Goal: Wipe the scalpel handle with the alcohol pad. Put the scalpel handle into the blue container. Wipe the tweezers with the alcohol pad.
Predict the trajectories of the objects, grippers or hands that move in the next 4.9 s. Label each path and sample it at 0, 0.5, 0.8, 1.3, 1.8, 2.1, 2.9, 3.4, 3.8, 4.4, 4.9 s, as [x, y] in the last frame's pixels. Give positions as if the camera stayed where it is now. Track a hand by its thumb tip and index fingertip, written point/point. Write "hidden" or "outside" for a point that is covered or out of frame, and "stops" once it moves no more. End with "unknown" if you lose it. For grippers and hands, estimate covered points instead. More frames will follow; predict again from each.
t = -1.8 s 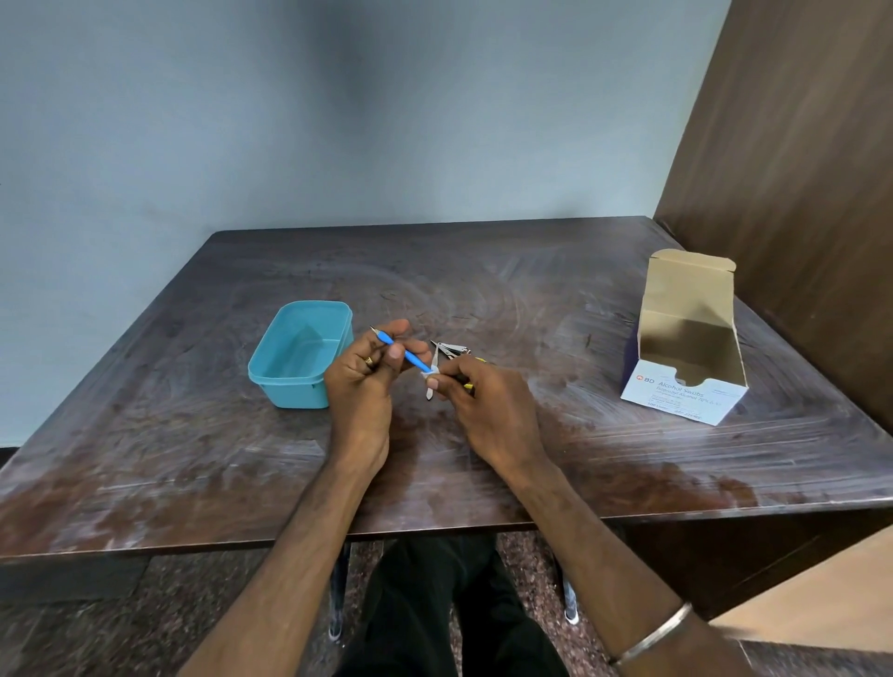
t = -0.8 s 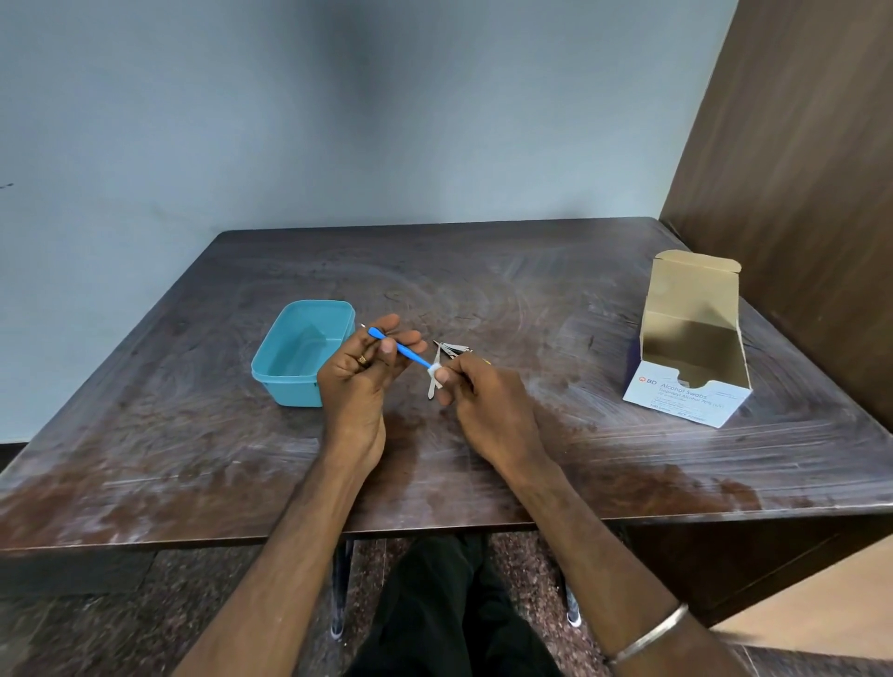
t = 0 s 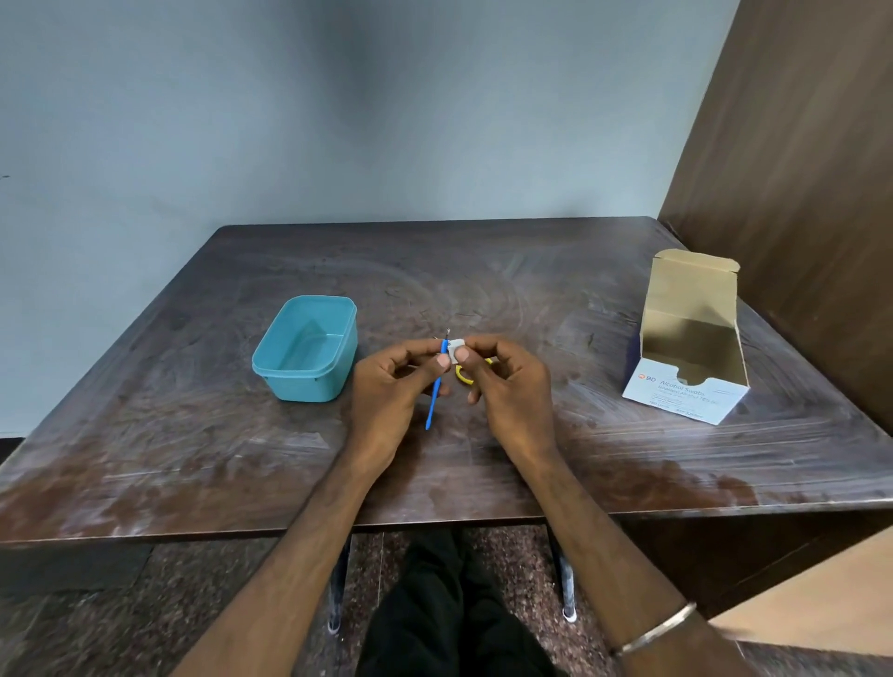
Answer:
blue scalpel handle: [438, 382] [433, 397] [435, 391] [347, 316] [327, 348] hidden hidden hidden hidden hidden hidden
white alcohol pad: [455, 349] [462, 347] [489, 332] [480, 348] [477, 355] [476, 354] [470, 354] [472, 352] [472, 352] [469, 352] [461, 357]
metal tweezers: [436, 369] [436, 369] [436, 369] [436, 369] [436, 369] [436, 369] [436, 369] [436, 369] [440, 350] [461, 352] [465, 364]
left hand: [444, 359]/[445, 343] [451, 371]/[455, 356] [449, 366]/[450, 350] [354, 290]/[356, 283] [337, 328]/[332, 329] [330, 330]/[323, 330] [332, 309]/[326, 312] [435, 336]/[413, 347] [432, 355]/[425, 366] [454, 343]/[461, 338] [460, 360]/[469, 349]
right hand: [462, 348]/[458, 344] [469, 347]/[469, 351] [491, 334]/[493, 335] [481, 346]/[487, 355] [478, 360]/[484, 364] [475, 357]/[487, 363] [468, 360]/[481, 356] [478, 351]/[479, 337] [476, 352]/[480, 336] [476, 348]/[480, 339] [469, 346]/[463, 339]

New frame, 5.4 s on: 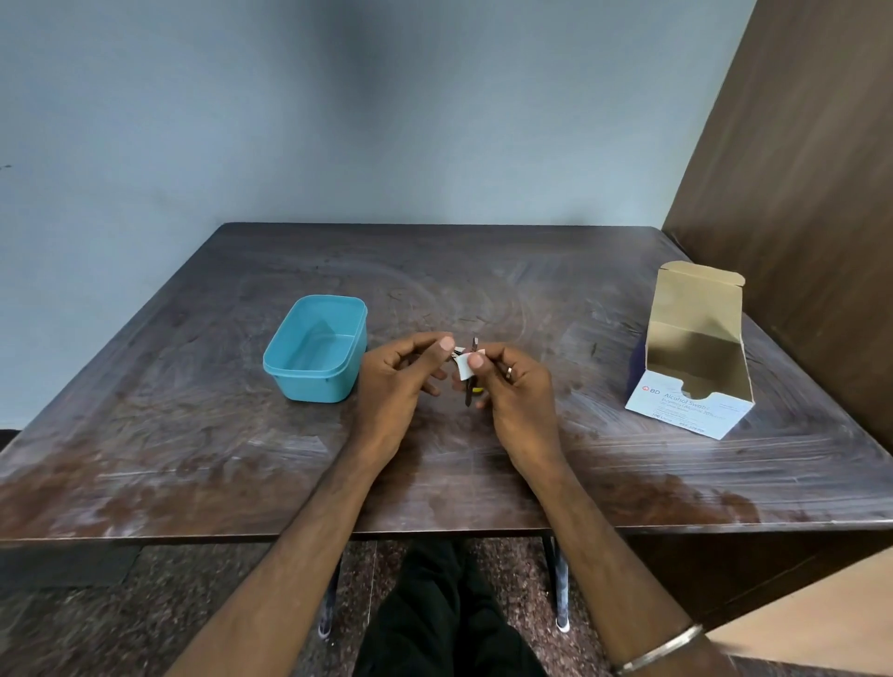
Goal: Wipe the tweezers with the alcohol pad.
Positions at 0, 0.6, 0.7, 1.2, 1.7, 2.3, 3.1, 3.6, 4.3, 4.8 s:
white alcohol pad: [467, 364] [458, 385] [457, 383] [478, 357] [483, 358] [513, 342] [464, 362] [472, 365] [476, 365] [479, 366]
metal tweezers: [472, 373] [464, 379] [464, 380] [475, 359] [479, 357] [477, 355] [471, 363] [480, 362] stops
left hand: [445, 342]/[448, 335] [458, 356]/[462, 348] [451, 349]/[454, 341] [466, 370]/[469, 358] [465, 373]/[465, 368] [454, 367]/[458, 363] [440, 368]/[450, 363] [450, 368]/[456, 363] [452, 369]/[455, 368] [440, 371]/[449, 373]
right hand: [472, 355]/[463, 356] [462, 369]/[453, 364] [461, 371]/[453, 363] [486, 350]/[489, 347] [490, 351]/[494, 345] [521, 346]/[521, 337] [470, 366]/[472, 327] [476, 366]/[469, 358] [460, 367]/[489, 318] [469, 361]/[501, 326]

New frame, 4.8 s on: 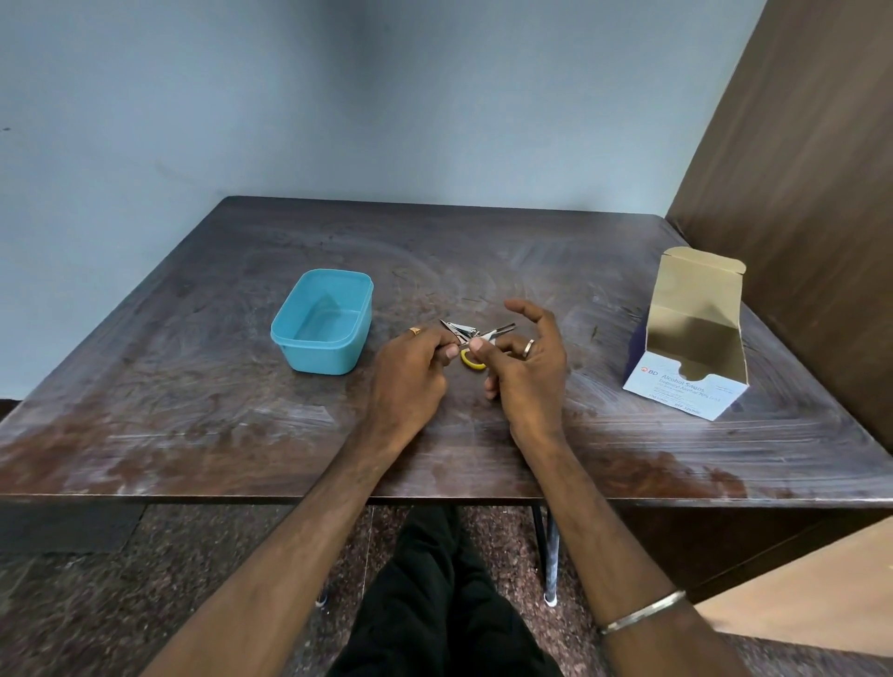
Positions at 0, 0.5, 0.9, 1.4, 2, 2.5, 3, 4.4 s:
white alcohol pad: [484, 342] [509, 334] [522, 329] [500, 333] [474, 344] [464, 341] [465, 345] [471, 334]
metal tweezers: [484, 338] [482, 340] [481, 340] [475, 341] [484, 337] [477, 333] [476, 335] [480, 318]
right hand: [474, 337]/[507, 303] [495, 332]/[533, 309] [510, 327]/[545, 313] [487, 332]/[527, 311] [461, 344]/[495, 310] [467, 349]/[478, 298] [469, 349]/[480, 310] [472, 337]/[470, 348]

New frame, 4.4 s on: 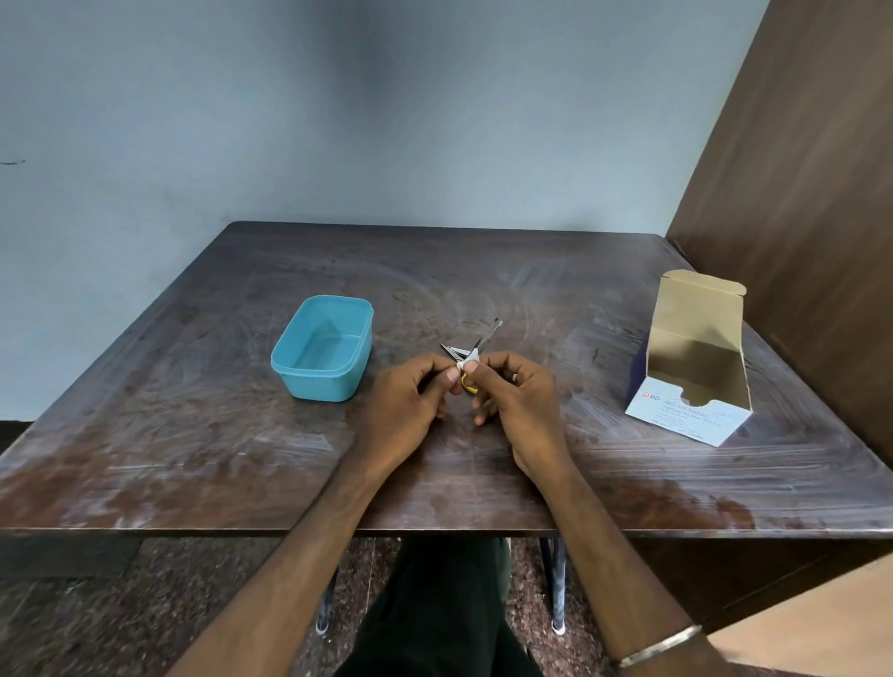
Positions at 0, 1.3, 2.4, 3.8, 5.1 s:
white alcohol pad: [470, 360] [493, 351] [506, 349] [499, 348] [492, 348]
left hand: [453, 370]/[459, 381] [454, 380]/[454, 383] [439, 373]/[448, 386] [461, 386]/[455, 386] [453, 370]/[461, 379]
right hand: [471, 364]/[469, 374] [490, 352]/[486, 358] [501, 351]/[514, 362] [505, 353]/[494, 339] [491, 353]/[483, 337]

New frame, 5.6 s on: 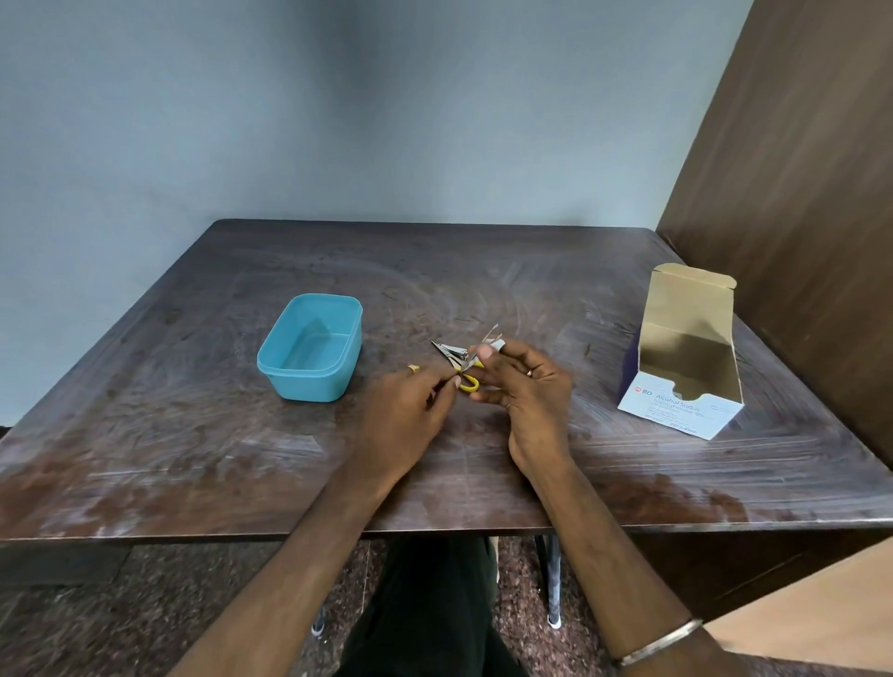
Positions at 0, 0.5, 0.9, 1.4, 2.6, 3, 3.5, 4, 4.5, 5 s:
white alcohol pad: [493, 346] [495, 342] [487, 346] [453, 363] [484, 350] [476, 365] [472, 369] [471, 369] stops
metal tweezers: [477, 352] [469, 358] [472, 357] [457, 350] [478, 345] [448, 359] [448, 365] [449, 366] [450, 367] [441, 362]
left hand: [456, 377]/[461, 377] [443, 382]/[434, 394] [444, 387]/[435, 394] [436, 399]/[430, 388] [446, 370]/[447, 362] [425, 355]/[427, 349] [435, 363]/[428, 354] [438, 364]/[429, 356] [439, 367]/[442, 355] [449, 371]/[446, 364]
right hand: [482, 352]/[484, 345] [493, 347]/[492, 337] [494, 351]/[481, 341] [462, 364]/[444, 353] [477, 354]/[477, 348] [470, 372]/[466, 354] [471, 376]/[464, 358] [470, 377]/[463, 359] [470, 377]/[463, 359] [458, 380]/[455, 362]

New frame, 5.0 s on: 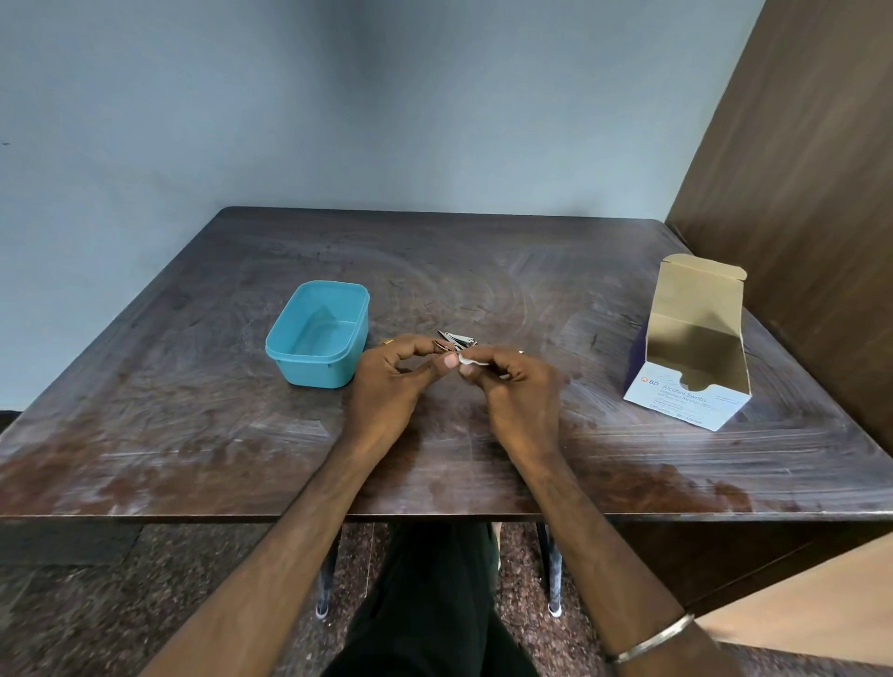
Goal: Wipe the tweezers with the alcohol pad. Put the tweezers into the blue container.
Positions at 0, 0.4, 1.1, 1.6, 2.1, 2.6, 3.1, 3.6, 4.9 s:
white alcohol pad: [472, 360] [487, 344] [461, 355] [475, 353] [476, 352] [479, 350] [474, 354] [503, 339] [500, 337]
metal tweezers: [448, 349] [438, 359] [454, 354] [468, 364] [474, 367] [470, 364] [468, 369] [429, 345] hidden
left hand: [456, 358]/[453, 351] [434, 343]/[444, 326] [448, 355]/[439, 310] [477, 380]/[463, 331] [473, 377]/[479, 373] [465, 373]/[471, 380] [470, 374]/[471, 374] [437, 343]/[426, 332] [330, 331]/[321, 325]
right hand: [464, 368]/[461, 350] [483, 346]/[486, 331] [472, 363]/[461, 344] [477, 342]/[466, 351] [478, 342]/[471, 352] [480, 343]/[473, 348] [477, 346]/[471, 351] [498, 336]/[507, 335] [502, 340]/[507, 332]

